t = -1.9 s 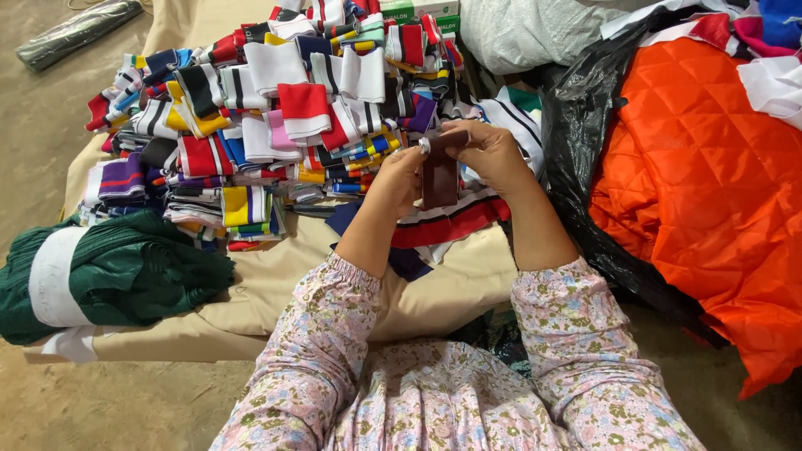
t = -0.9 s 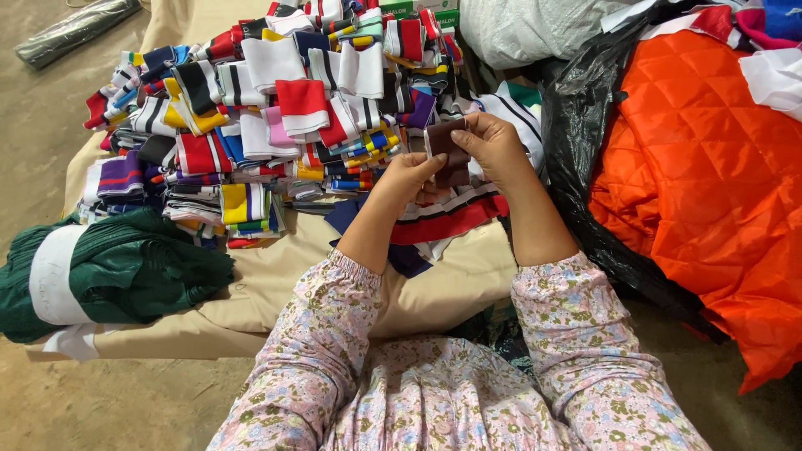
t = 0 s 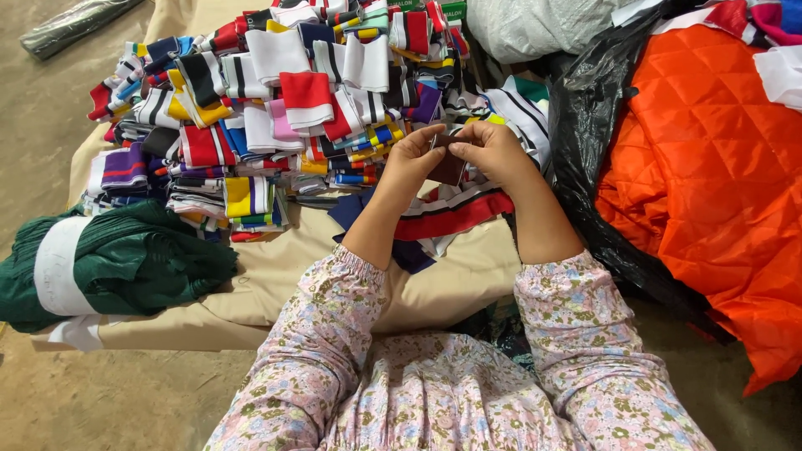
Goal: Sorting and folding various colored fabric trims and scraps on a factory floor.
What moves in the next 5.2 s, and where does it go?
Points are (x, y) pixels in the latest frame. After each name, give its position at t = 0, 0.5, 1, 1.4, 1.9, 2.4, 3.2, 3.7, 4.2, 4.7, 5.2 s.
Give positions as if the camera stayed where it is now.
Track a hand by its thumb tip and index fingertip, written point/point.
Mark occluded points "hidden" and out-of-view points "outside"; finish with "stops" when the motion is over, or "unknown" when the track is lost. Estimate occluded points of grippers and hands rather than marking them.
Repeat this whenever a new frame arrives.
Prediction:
brown fabric trim: (447, 160) (451, 158) (369, 82) (335, 66) stops
red, black and white striped trim: (452, 214) (452, 214) (452, 214) (452, 214) (452, 214) (452, 214) (462, 177) (445, 158) (437, 132) (474, 160) (441, 164)
left hand: (442, 148)/(444, 125) (443, 152)/(446, 144) (361, 74)/(356, 67) (320, 56)/(310, 48) (366, 71)/(358, 44) (443, 162)/(453, 150) (461, 173)/(463, 171) (397, 116)/(407, 115) (380, 120)/(387, 112) (425, 135)/(437, 117) (396, 123)/(408, 123)
right hand: (454, 147)/(454, 141) (456, 154)/(454, 145) (457, 148)/(455, 125) (457, 145)/(457, 123) (473, 136)/(471, 133) (491, 145)/(492, 145) (459, 131)/(454, 132) (444, 174)/(439, 146) (474, 142)/(482, 133) (482, 118)/(484, 110) (441, 113)/(434, 106)

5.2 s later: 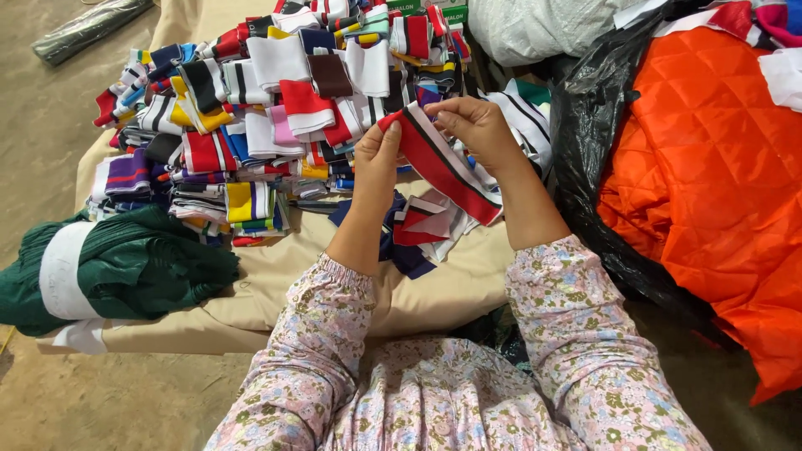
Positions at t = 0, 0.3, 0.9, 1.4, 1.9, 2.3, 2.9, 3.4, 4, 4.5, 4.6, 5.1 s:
red, black and white striped trim: (439, 165) (442, 171) (451, 160) (457, 160) (476, 115) (489, 133) (448, 101) (423, 155) (462, 141) (473, 118) (462, 132) (440, 155)
left hand: (393, 125)/(405, 125) (417, 140)/(429, 137) (421, 146)/(440, 156) (446, 159)/(456, 165) (431, 144)/(441, 143) (442, 174)/(454, 166) (392, 143)/(401, 119) (416, 145)/(414, 127) (427, 148)/(438, 154) (426, 150)/(436, 147) (431, 153)/(442, 150) (420, 142)/(441, 147)
right hand: (437, 115)/(431, 108) (444, 123)/(429, 103) (459, 109)/(452, 98) (459, 104)/(458, 97) (514, 82)/(512, 73) (528, 76)/(526, 68) (544, 84)/(538, 68) (431, 139)/(430, 146) (491, 90)/(489, 124) (500, 97)/(502, 85) (473, 115)/(471, 99) (443, 152)/(437, 142)

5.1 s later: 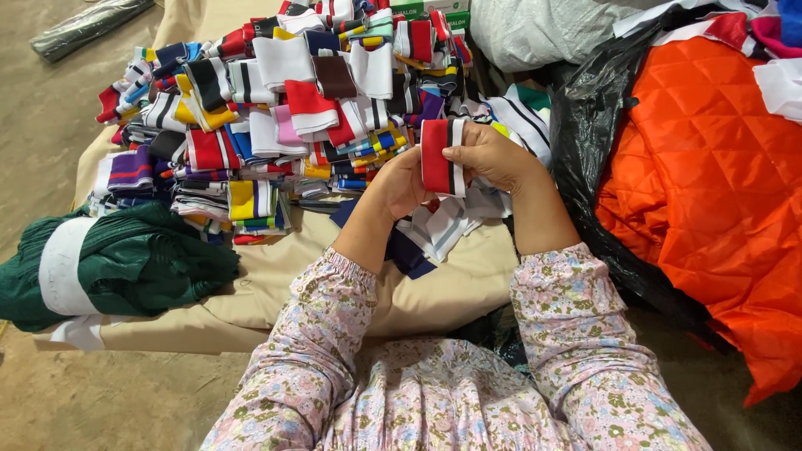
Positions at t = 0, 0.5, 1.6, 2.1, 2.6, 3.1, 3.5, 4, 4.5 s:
red, black and white striped trim: (442, 157) (441, 161) (442, 154) (434, 155) (437, 155) (460, 149) (464, 166) (444, 183) (435, 193)
left hand: (423, 143)/(443, 148) (426, 148)/(438, 147) (408, 135)/(427, 157) (412, 136)/(431, 136) (421, 141)/(438, 141) (418, 197)/(423, 195) (429, 207)/(427, 213) (457, 176)/(459, 166) (431, 152)/(441, 162)
right hand: (446, 154)/(440, 144) (442, 164)/(437, 146) (453, 128)/(454, 129) (440, 133)/(433, 119) (441, 134)/(436, 118) (526, 86)/(519, 84) (535, 81)/(529, 86) (469, 118)/(473, 116) (446, 146)/(449, 141)

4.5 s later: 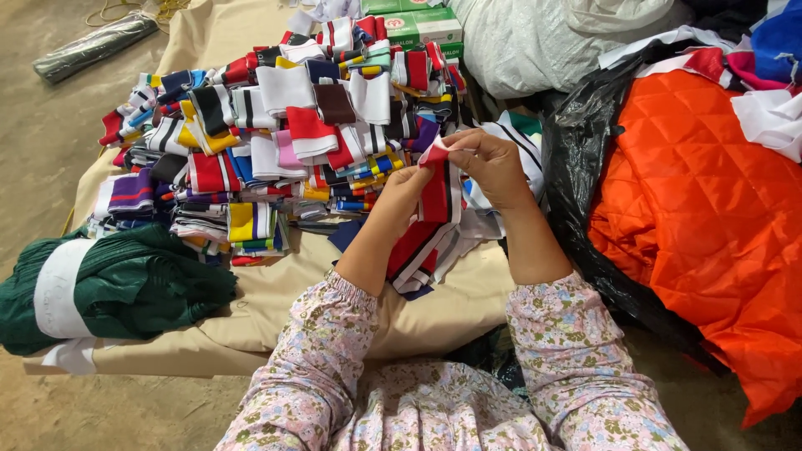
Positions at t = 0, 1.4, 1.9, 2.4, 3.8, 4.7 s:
red, black and white striped trim: (435, 204) (442, 191) (438, 192) (428, 198) (445, 181) (439, 177)
left hand: (431, 164)/(441, 175) (442, 179)/(447, 175) (436, 163)/(443, 175) (414, 153)/(422, 153) (434, 157)/(444, 169) (425, 154)/(433, 142)
right hand: (446, 159)/(449, 155) (461, 134)/(459, 130) (453, 142)/(452, 136) (440, 173)/(427, 157) (447, 150)/(448, 142) (444, 153)/(438, 146)

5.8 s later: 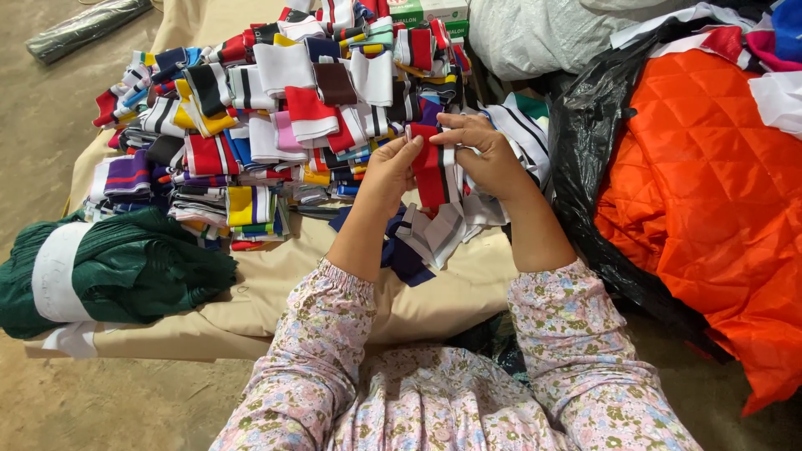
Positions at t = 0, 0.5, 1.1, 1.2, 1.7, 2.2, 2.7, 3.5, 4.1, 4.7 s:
red, black and white striped trim: (434, 164) (443, 153) (445, 152) (435, 157) (422, 153) (435, 145) (417, 131) (227, 67) (220, 72) (220, 72)
white trim with black stripe: (439, 233) (439, 233) (439, 233) (439, 233) (439, 233) (439, 233) (439, 233) (439, 233) (439, 233) (444, 177)
left hand: (417, 137)/(428, 140) (431, 144)/(436, 127) (434, 150)/(439, 160) (424, 144)/(432, 155) (410, 139)/(417, 135) (427, 150)/(430, 142) (399, 127)/(405, 122) (208, 62)/(189, 34) (381, 109)/(355, 66) (429, 150)/(435, 140)
right hand: (462, 153)/(433, 139) (448, 143)/(448, 134) (437, 148)/(443, 136) (436, 157)/(435, 143) (453, 151)/(435, 106) (444, 140)/(447, 136) (445, 143)/(445, 133) (449, 148)/(446, 136) (470, 155)/(476, 141) (461, 128)/(464, 134)

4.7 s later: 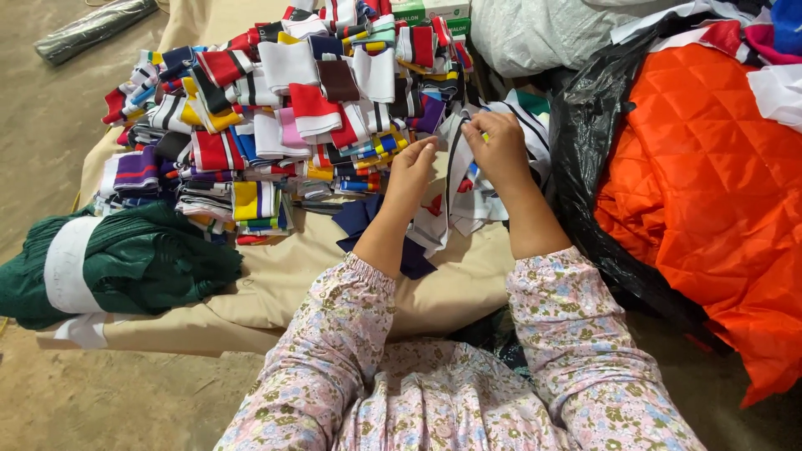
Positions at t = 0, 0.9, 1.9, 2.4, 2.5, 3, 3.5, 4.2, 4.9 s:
white trim with black stripe: (447, 175) (441, 164) (429, 174) (446, 181) (448, 180) (459, 173) (448, 163) (465, 162) (460, 136)
left hand: (431, 148)/(437, 138) (406, 122)/(438, 118) (403, 130)/(413, 135) (434, 166)/(444, 160) (441, 168)/(449, 167) (453, 168)/(464, 164) (437, 145)/(436, 142) (455, 176)/(464, 154) (379, 166)/(394, 149)
right hand: (463, 126)/(467, 132) (462, 126)/(459, 131) (453, 147)/(446, 149) (448, 150)/(441, 150) (450, 149)/(444, 151) (458, 142)/(448, 138) (495, 118)/(469, 100) (487, 114)/(486, 111) (563, 90)/(556, 84)

